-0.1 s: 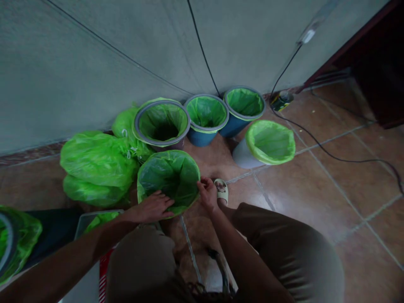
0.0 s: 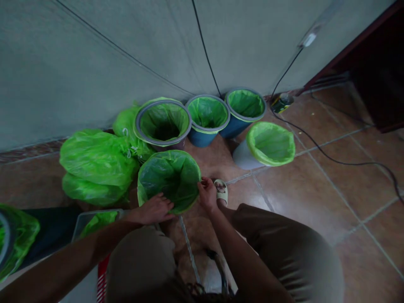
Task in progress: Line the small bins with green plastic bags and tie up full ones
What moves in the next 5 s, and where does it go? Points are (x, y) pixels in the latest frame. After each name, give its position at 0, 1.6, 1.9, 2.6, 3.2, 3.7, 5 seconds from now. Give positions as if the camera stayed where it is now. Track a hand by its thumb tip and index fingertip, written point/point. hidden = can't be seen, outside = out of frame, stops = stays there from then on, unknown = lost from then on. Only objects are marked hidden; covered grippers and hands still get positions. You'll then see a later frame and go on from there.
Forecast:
small bin with green bag liner: (169, 183) (159, 185) (160, 187) (162, 190) (165, 191) (163, 192) (174, 189)
right hand: (198, 183)/(200, 179) (196, 174)/(197, 170) (184, 154)/(181, 154) (187, 169)/(188, 165) (175, 158)/(173, 153) (179, 165)/(181, 156) (170, 155)/(167, 153)

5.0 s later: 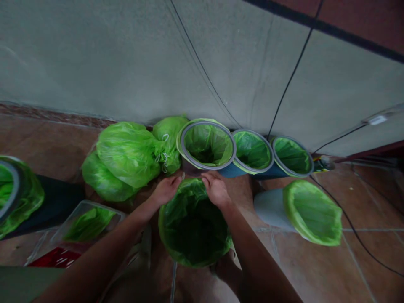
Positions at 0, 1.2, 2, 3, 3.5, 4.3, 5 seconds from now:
small bin with green bag liner: (194, 221) (194, 225) (192, 220) (192, 224) (191, 222) (191, 225) (184, 220)
left hand: (180, 178)/(180, 186) (191, 187)/(189, 185) (188, 166)/(188, 176) (178, 184)/(173, 176) (170, 173)/(173, 177) (181, 189)/(178, 185) (178, 172)/(178, 181)
right hand: (204, 179)/(200, 175) (200, 186)/(195, 182) (210, 179)/(209, 176) (195, 182)/(193, 176) (215, 197)/(217, 190) (202, 185)/(198, 179) (206, 176)/(204, 173)

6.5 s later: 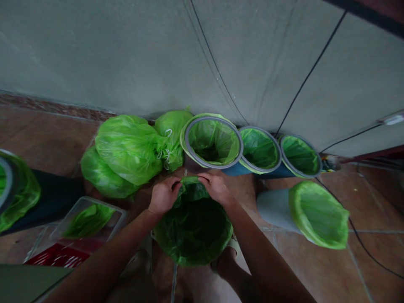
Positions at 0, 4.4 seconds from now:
left hand: (180, 183)/(181, 181) (170, 201)/(178, 182)

